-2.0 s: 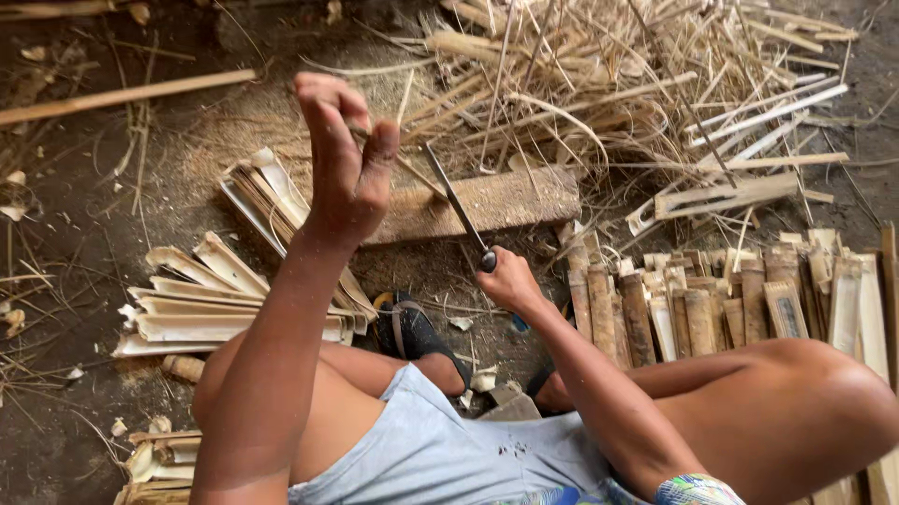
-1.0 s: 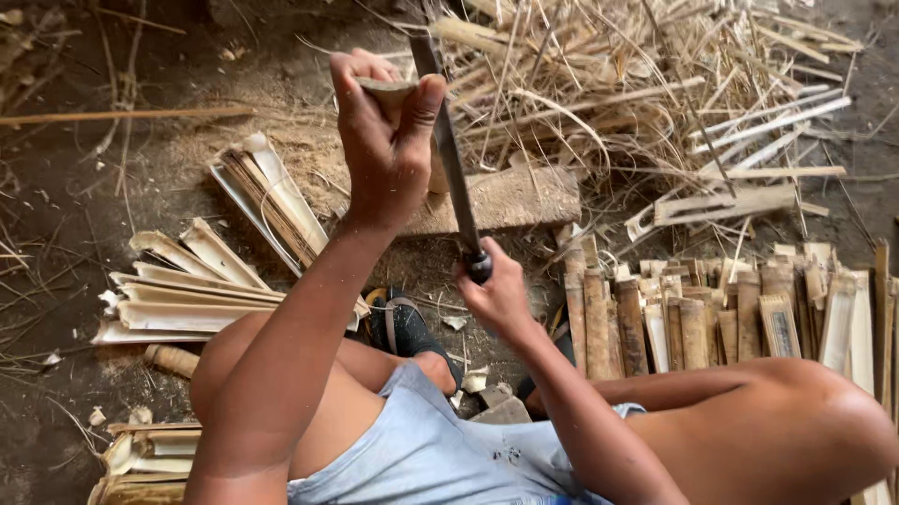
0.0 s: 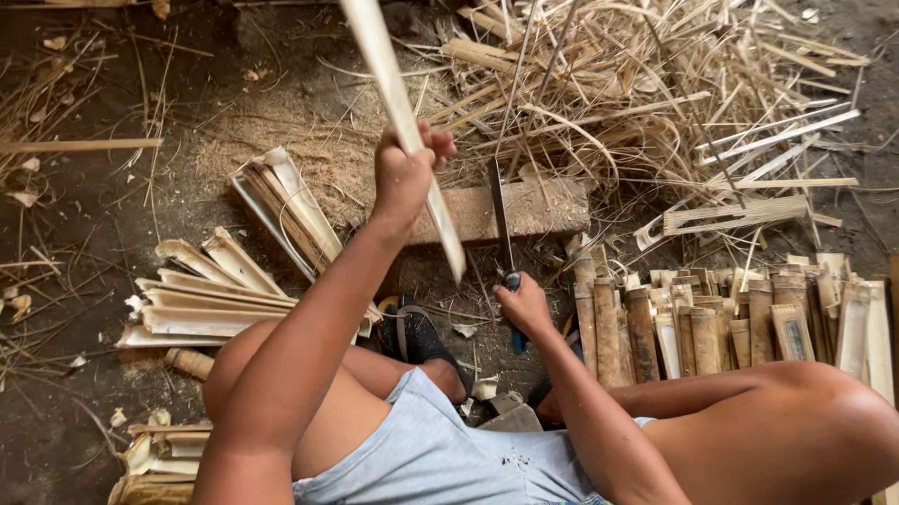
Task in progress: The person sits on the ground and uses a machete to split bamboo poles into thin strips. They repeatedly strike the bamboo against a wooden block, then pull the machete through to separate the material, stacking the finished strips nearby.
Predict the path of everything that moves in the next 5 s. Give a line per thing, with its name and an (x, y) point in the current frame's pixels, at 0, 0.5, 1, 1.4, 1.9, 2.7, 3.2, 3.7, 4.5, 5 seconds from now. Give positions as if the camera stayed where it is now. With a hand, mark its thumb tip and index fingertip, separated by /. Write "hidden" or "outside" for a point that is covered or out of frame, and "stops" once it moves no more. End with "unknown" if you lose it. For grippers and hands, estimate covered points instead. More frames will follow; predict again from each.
machete with dark handle: (503, 231) (466, 250) (466, 233) (451, 208) (472, 232) (438, 190) (480, 243) (485, 239) (537, 195) outside
split bamboo piece: (403, 126) (380, 175) (377, 175) (396, 142) (384, 154) (384, 142) (375, 160) (393, 193) (396, 111) (800, 232)
left hand: (428, 161)/(438, 141) (331, 115)/(345, 136) (334, 129)/(340, 153) (417, 132)/(374, 105) (380, 138)/(343, 119) (387, 116)/(344, 106) (348, 128)/(343, 98) (351, 144)/(382, 172) (415, 99)/(417, 112) (818, 210)/(791, 220)
right hand: (496, 291)/(504, 289) (474, 307)/(489, 300) (485, 295)/(489, 290) (473, 295)/(483, 289) (484, 290)/(488, 285) (471, 293)/(478, 284) (498, 303)/(503, 299) (493, 293)/(500, 291) (543, 278)/(553, 264) outside

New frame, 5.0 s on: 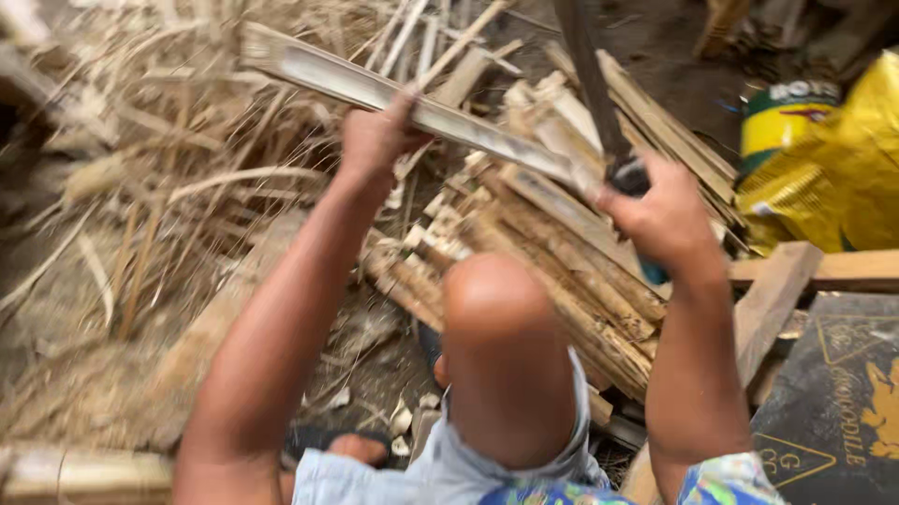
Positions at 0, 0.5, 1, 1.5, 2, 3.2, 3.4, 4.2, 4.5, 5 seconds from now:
machete with dark handle: (597, 91) (631, 193) (372, 135) (101, 495) (181, 447) (165, 263) (258, 324) (233, 297) (91, 366) (57, 404)
split bamboo piece: (419, 112) (610, 197) hidden hidden hidden hidden hidden hidden hidden hidden
split bamboo piece: (120, 438) (120, 438) (120, 438) (120, 438) (179, 431) (143, 345) (145, 336) (157, 316) (234, 314) (256, 306)
left hand: (409, 88)/(415, 104) (587, 198)/(584, 210) (312, 219)/(322, 213) outside/(125, 498) (241, 467)/(237, 441) (18, 390)/(14, 413) (32, 366)/(19, 388) (131, 355)/(86, 371) (237, 349)/(205, 356) (260, 352)/(225, 343)
right hand: (593, 197)/(613, 192) (613, 254)/(630, 261) (445, 210)/(463, 181) (199, 493)/(211, 467) (243, 474)/(256, 456) (227, 384)/(237, 365) (308, 347)/(312, 338) (300, 351)/(298, 324) (250, 459)/(231, 419) (236, 494)/(204, 450)

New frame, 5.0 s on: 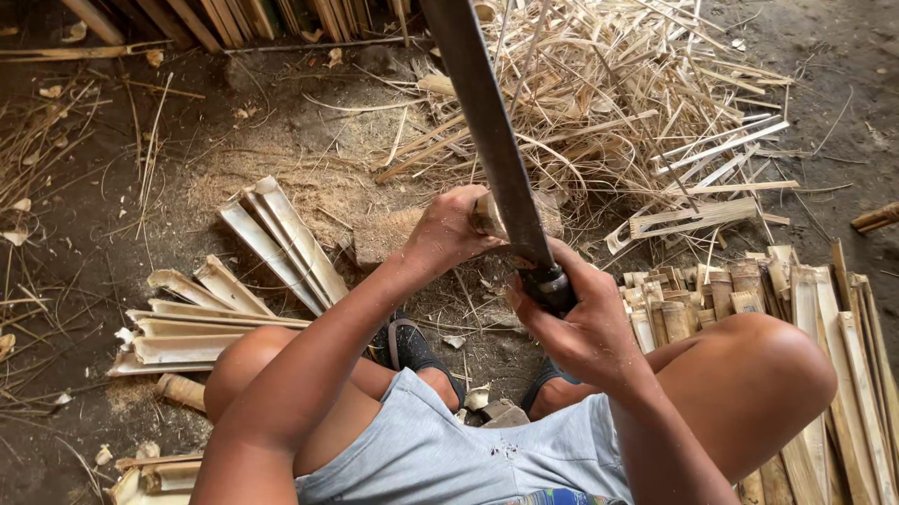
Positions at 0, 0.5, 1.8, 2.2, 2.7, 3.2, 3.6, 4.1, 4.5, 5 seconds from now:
machete with dark handle: (494, 147) (495, 159) (489, 142) (493, 133) (518, 123) (453, 220) (460, 221) (464, 233) (448, 213) (421, 198)
split bamboo piece: (489, 216) (489, 218) (492, 203) (500, 206) (493, 202) (435, 189) (455, 195) (465, 171) (417, 162) (384, 162)
left hand: (503, 240)/(491, 214) (507, 240)/(491, 213) (496, 227)/(481, 214) (490, 226)/(482, 214) (434, 186)/(389, 193) (451, 107)/(403, 119) (415, 73)/(426, 108) (403, 95)/(433, 96) (401, 105)/(400, 96) (370, 113)/(369, 107)
right hand: (510, 296)/(513, 252) (510, 298)/(514, 254) (516, 277)/(521, 234) (520, 277)/(529, 250) (528, 254)/(543, 236) (485, 271)/(489, 267) (493, 286)/(498, 286) (479, 296)/(489, 295) (462, 277)/(476, 275) (448, 255)/(449, 251)

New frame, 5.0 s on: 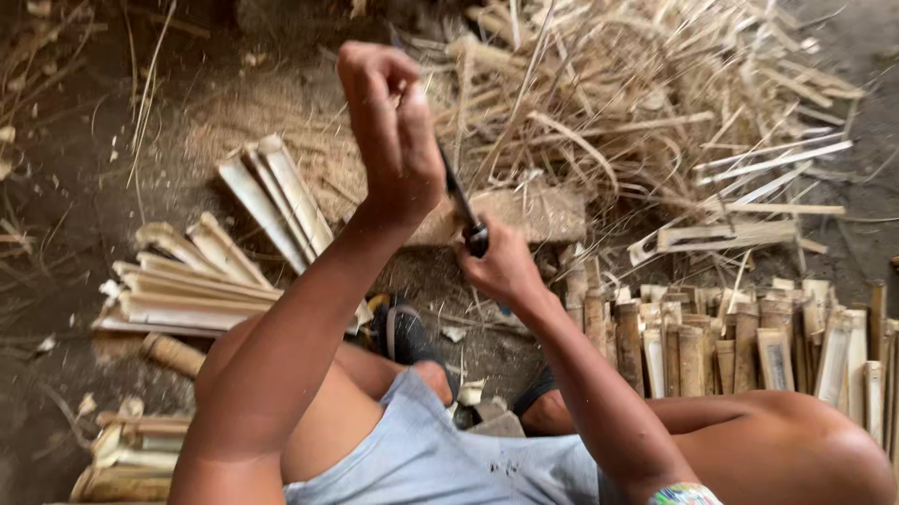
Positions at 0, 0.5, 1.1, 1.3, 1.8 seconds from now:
machete with dark handle: (452, 182) (453, 187) (479, 235) (477, 231) (450, 243)
split bamboo piece: (417, 140) (429, 155) (431, 172) (429, 168) (416, 229)
left hand: (414, 96)/(415, 91) (406, 107)/(401, 107) (401, 89)/(396, 84) (397, 85)/(390, 82) (407, 243)/(394, 225)
right hand: (475, 251)/(475, 244) (476, 268)/(483, 266) (495, 293)/(496, 290) (507, 291)/(517, 289) (486, 334)/(500, 319)

